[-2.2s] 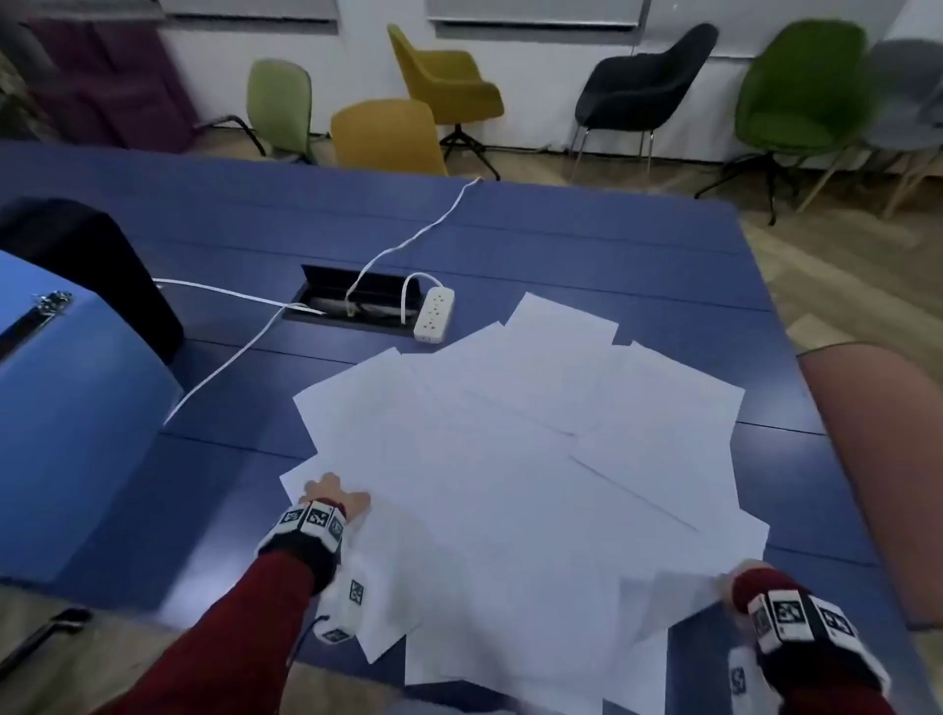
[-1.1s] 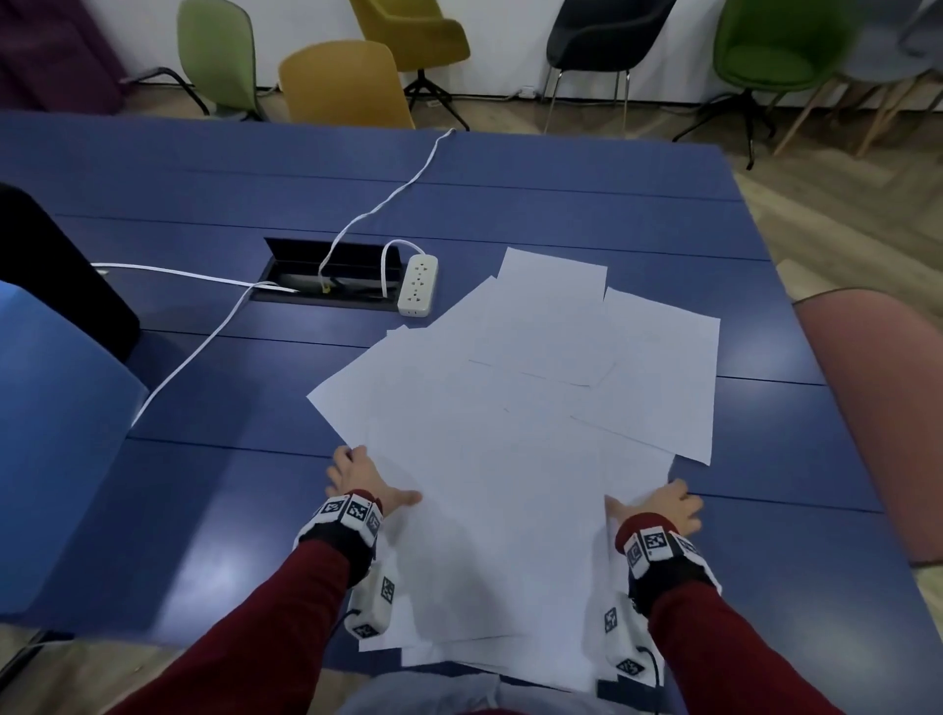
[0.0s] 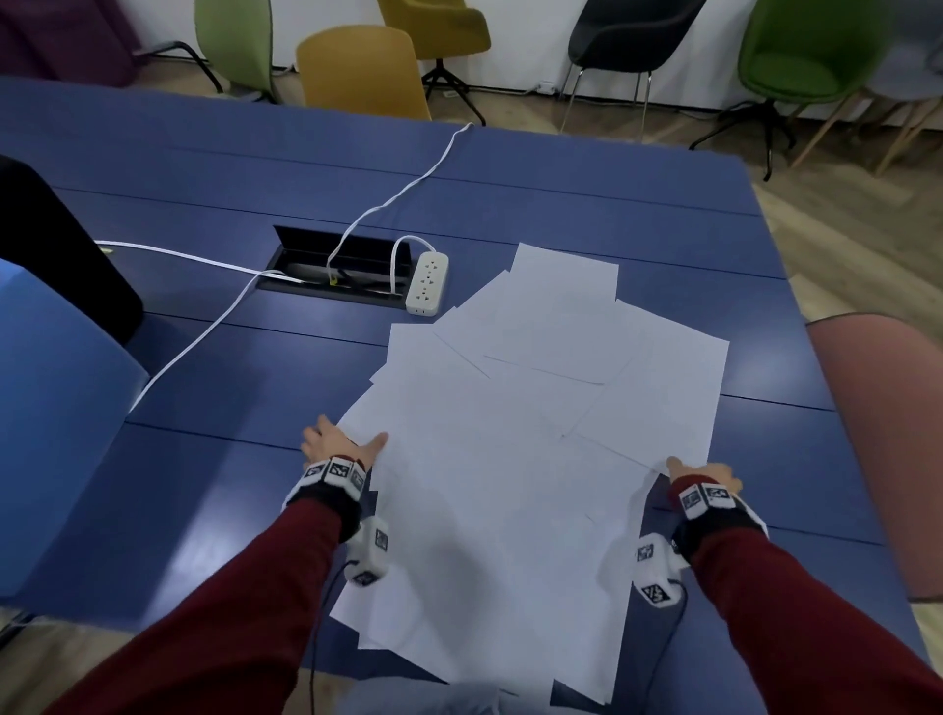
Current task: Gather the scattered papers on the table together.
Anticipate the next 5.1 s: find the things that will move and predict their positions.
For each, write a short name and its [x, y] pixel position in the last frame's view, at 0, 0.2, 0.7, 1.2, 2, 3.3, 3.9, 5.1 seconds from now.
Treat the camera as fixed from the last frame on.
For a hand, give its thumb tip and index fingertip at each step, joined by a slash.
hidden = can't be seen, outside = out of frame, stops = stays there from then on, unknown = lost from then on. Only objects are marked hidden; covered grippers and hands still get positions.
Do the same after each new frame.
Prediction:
stack of white paper sheets: [520, 460] [523, 459] [522, 458] [523, 459] [512, 468] [503, 461] [495, 456] [499, 464]
left hand: [387, 438]/[323, 418] [386, 447]/[326, 425] [379, 438]/[373, 437] [404, 437]/[380, 445] [417, 473]/[386, 467] [405, 472]/[397, 467] [392, 476]/[393, 471] [384, 480]/[398, 475]
right hand: [674, 465]/[712, 480] [661, 457]/[711, 482] [657, 463]/[695, 477] [654, 467]/[667, 464] [590, 516]/[617, 492] [604, 434]/[644, 446] [581, 405]/[640, 438] [580, 421]/[596, 395]

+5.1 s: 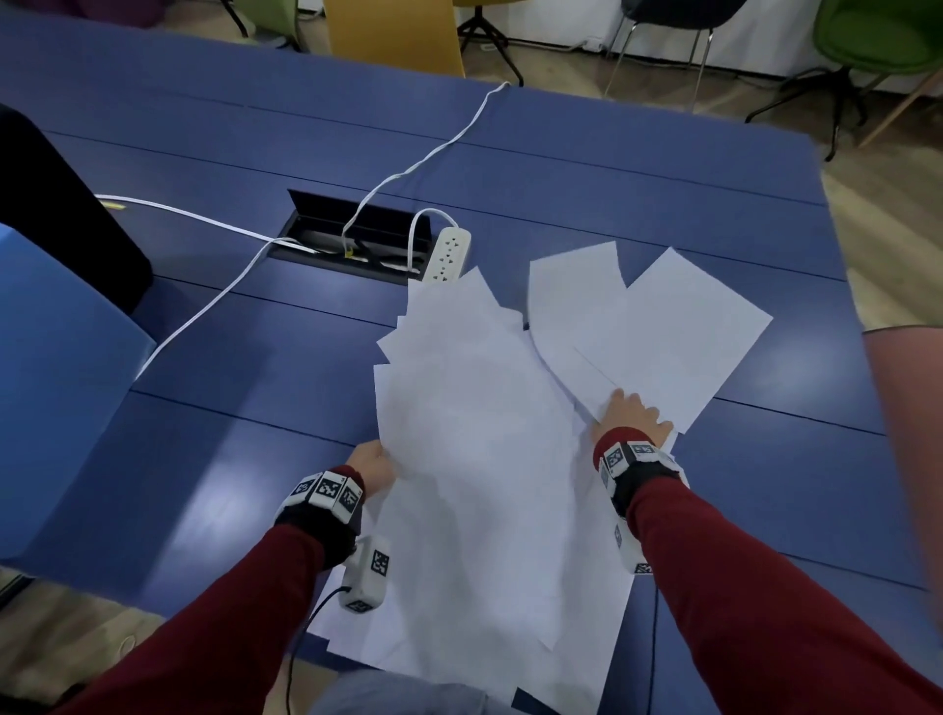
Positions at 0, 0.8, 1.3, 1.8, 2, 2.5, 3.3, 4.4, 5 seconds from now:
stack of white paper sheets: [508, 464] [509, 492] [508, 485] [518, 480] [514, 481] [512, 491] [510, 479] [519, 489] [510, 483]
left hand: [387, 472]/[402, 467] [428, 444]/[406, 449] [446, 457]/[377, 451] [451, 453]/[421, 440] [439, 464]/[418, 447] [415, 461]/[418, 431] [402, 475]/[422, 466] [463, 457]/[410, 431] [447, 449]/[440, 435]
right hand: [600, 426]/[619, 398] [539, 496]/[567, 489] [567, 519]/[611, 463] [585, 477]/[641, 479] [600, 479]/[622, 493] [604, 490]/[594, 468] [624, 411]/[628, 424] [613, 463]/[625, 466] [617, 516]/[635, 490]

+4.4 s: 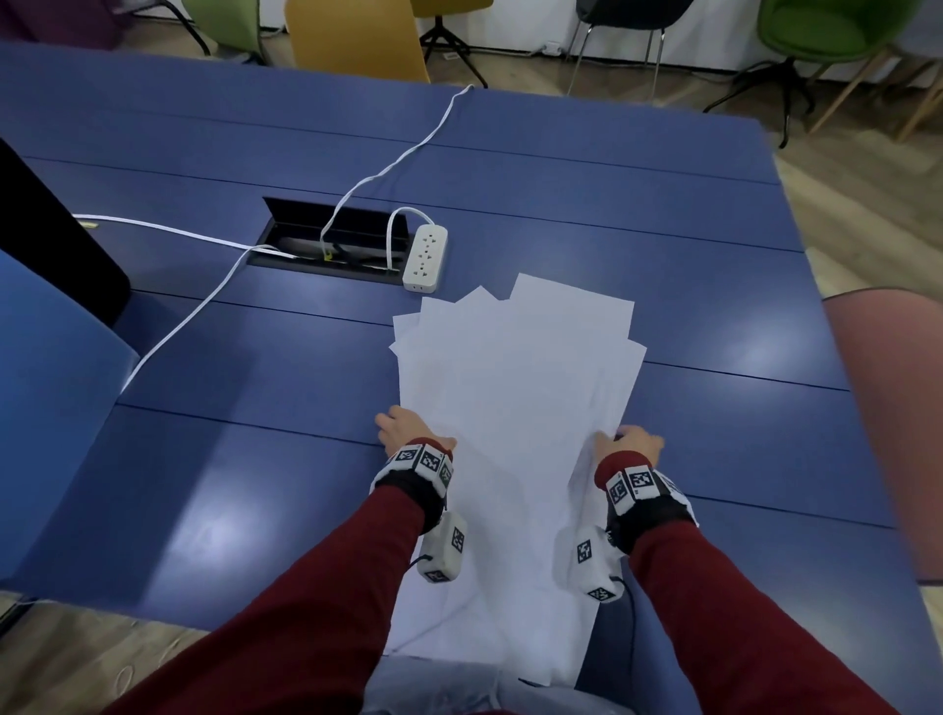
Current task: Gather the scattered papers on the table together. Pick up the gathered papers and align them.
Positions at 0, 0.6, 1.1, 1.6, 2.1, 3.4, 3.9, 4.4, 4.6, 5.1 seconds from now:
stack of white paper sheets: [511, 469] [502, 464] [496, 469] [499, 467] [497, 468] [486, 463] [495, 440] [524, 315] [588, 174] [608, 165]
left hand: [455, 443]/[401, 422] [438, 435]/[431, 423] [407, 440]/[403, 423] [430, 451]/[422, 432] [439, 449]/[424, 437] [437, 439]/[423, 425] [426, 425]/[423, 398] [441, 322]/[437, 309] [443, 272]/[433, 247] [471, 288]/[444, 273]
right hand: [598, 436]/[610, 439] [607, 485]/[622, 461] [616, 448]/[616, 463] [591, 402]/[607, 434] [558, 444]/[596, 448] [539, 453]/[549, 428] [551, 440]/[563, 425] [600, 339]/[619, 327] [613, 306]/[632, 299] [627, 285]/[635, 281]

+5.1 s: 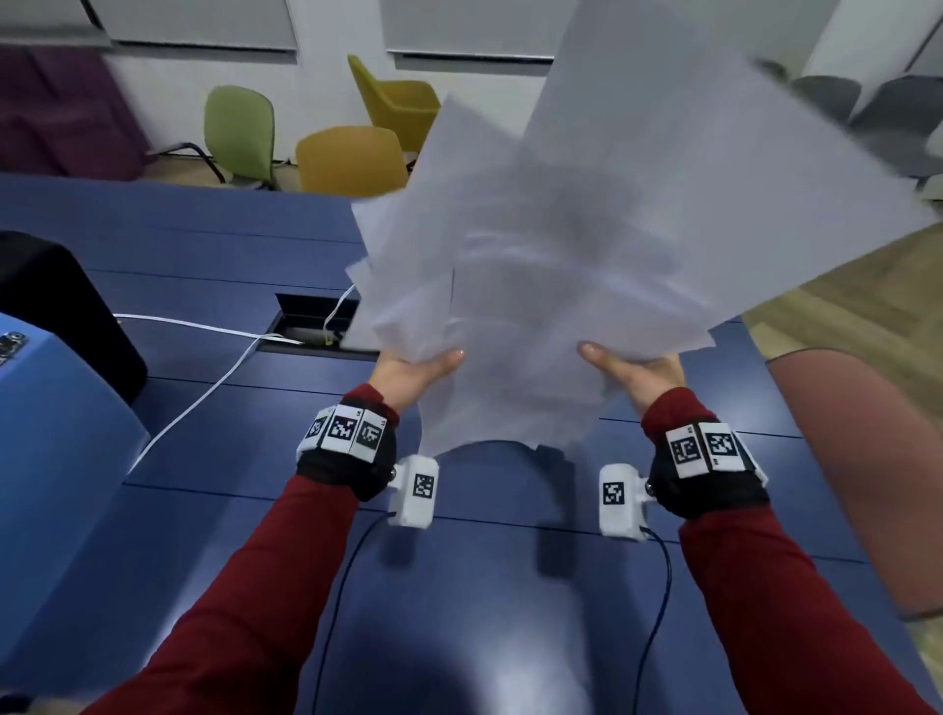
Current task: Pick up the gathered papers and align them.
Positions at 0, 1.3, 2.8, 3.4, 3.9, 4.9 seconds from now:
stack of white paper sheets: [560, 258] [529, 299] [533, 300] [535, 288] [525, 340] [535, 348]
left hand: [462, 352]/[438, 344] [460, 366]/[435, 377] [463, 364]/[439, 374] [452, 344]/[429, 364] [483, 377]/[468, 362] [472, 360]/[474, 340]
right hand: [585, 344]/[592, 343] [571, 338]/[601, 310] [592, 338]/[608, 328] [582, 345]/[609, 341] [587, 368]/[592, 358] [641, 420]/[621, 400]

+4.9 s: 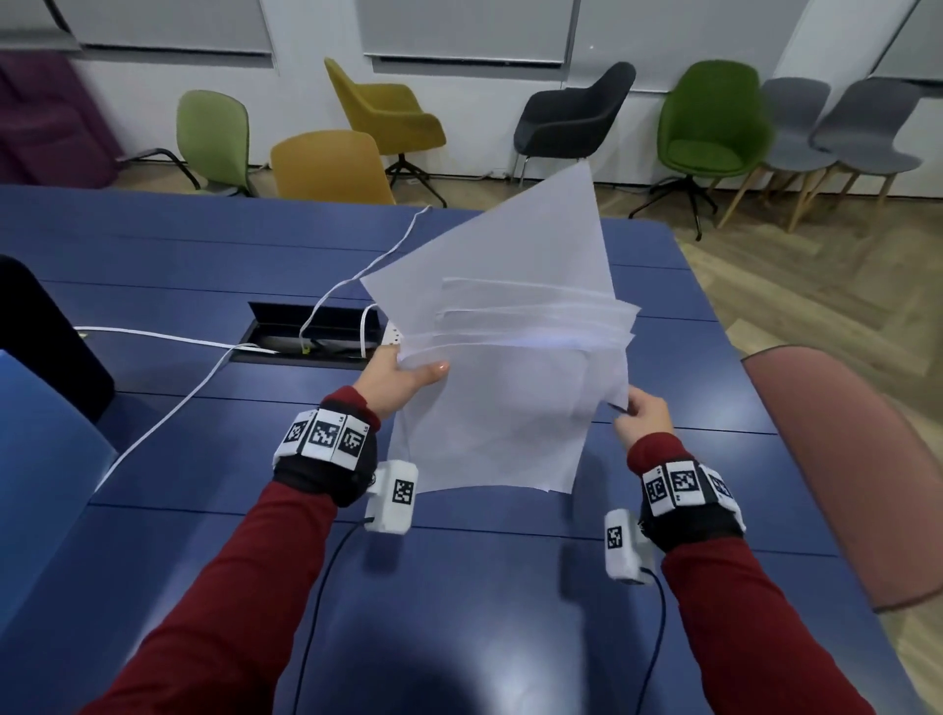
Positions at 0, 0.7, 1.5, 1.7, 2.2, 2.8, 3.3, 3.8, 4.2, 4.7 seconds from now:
stack of white paper sheets: [508, 354] [499, 329] [503, 402] [511, 389] [523, 398] [515, 405] [510, 406] [530, 393] [529, 418] [533, 431]
left hand: [443, 368]/[446, 348] [434, 337]/[439, 334] [446, 314]/[420, 326] [442, 316]/[422, 319] [458, 378]/[438, 343] [450, 396]/[447, 376] [455, 360]/[444, 346] [452, 381]/[458, 350] [475, 349]/[463, 357] [512, 373]/[487, 333]
right hand: [616, 424]/[596, 404] [574, 351]/[579, 337] [553, 390]/[563, 376] [570, 359]/[575, 352] [598, 362]/[597, 352] [593, 336]/[595, 355] [596, 338]/[596, 346] [588, 389]/[597, 376] [584, 399]/[598, 396] [566, 391]/[565, 400]

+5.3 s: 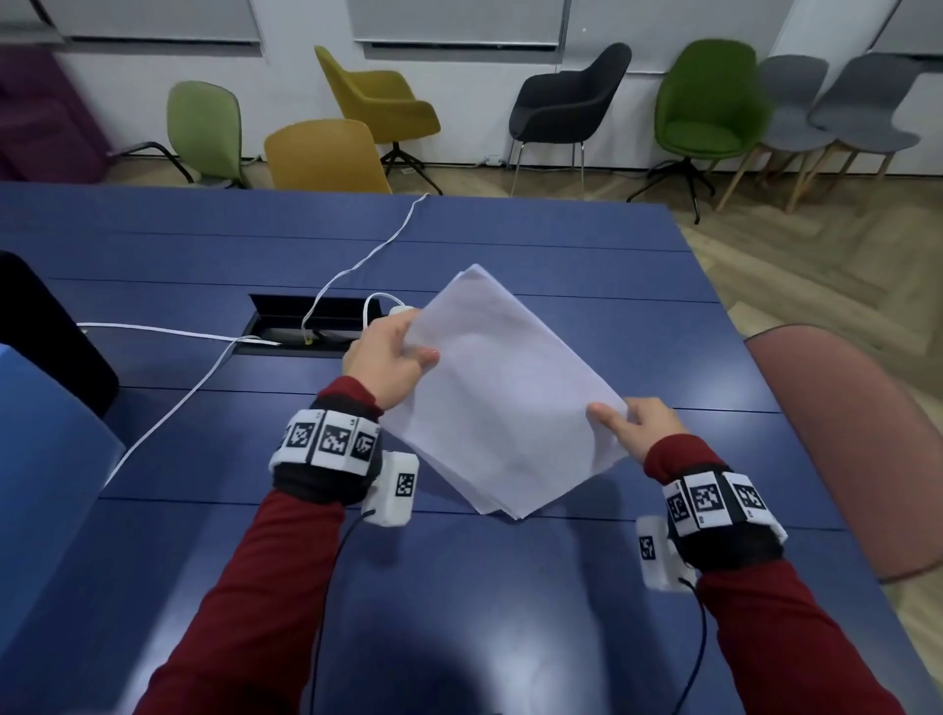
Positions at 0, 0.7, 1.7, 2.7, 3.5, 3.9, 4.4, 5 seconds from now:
stack of white paper sheets: [504, 392] [486, 406] [507, 426] [506, 428] [517, 395] [511, 419] [529, 409] [519, 392]
left hand: [440, 358]/[452, 327] [395, 410]/[391, 387] [444, 444]/[434, 427] [428, 384]/[418, 398] [436, 371]/[424, 376] [422, 382]/[421, 380] [523, 344]/[520, 361] [450, 327]/[458, 335]
right hand: [591, 404]/[609, 432] [602, 418]/[590, 404] [583, 441]/[590, 415] [608, 380]/[611, 387] [610, 385]/[611, 373] [606, 395]/[604, 384] [565, 330]/[562, 344] [607, 336]/[610, 335]

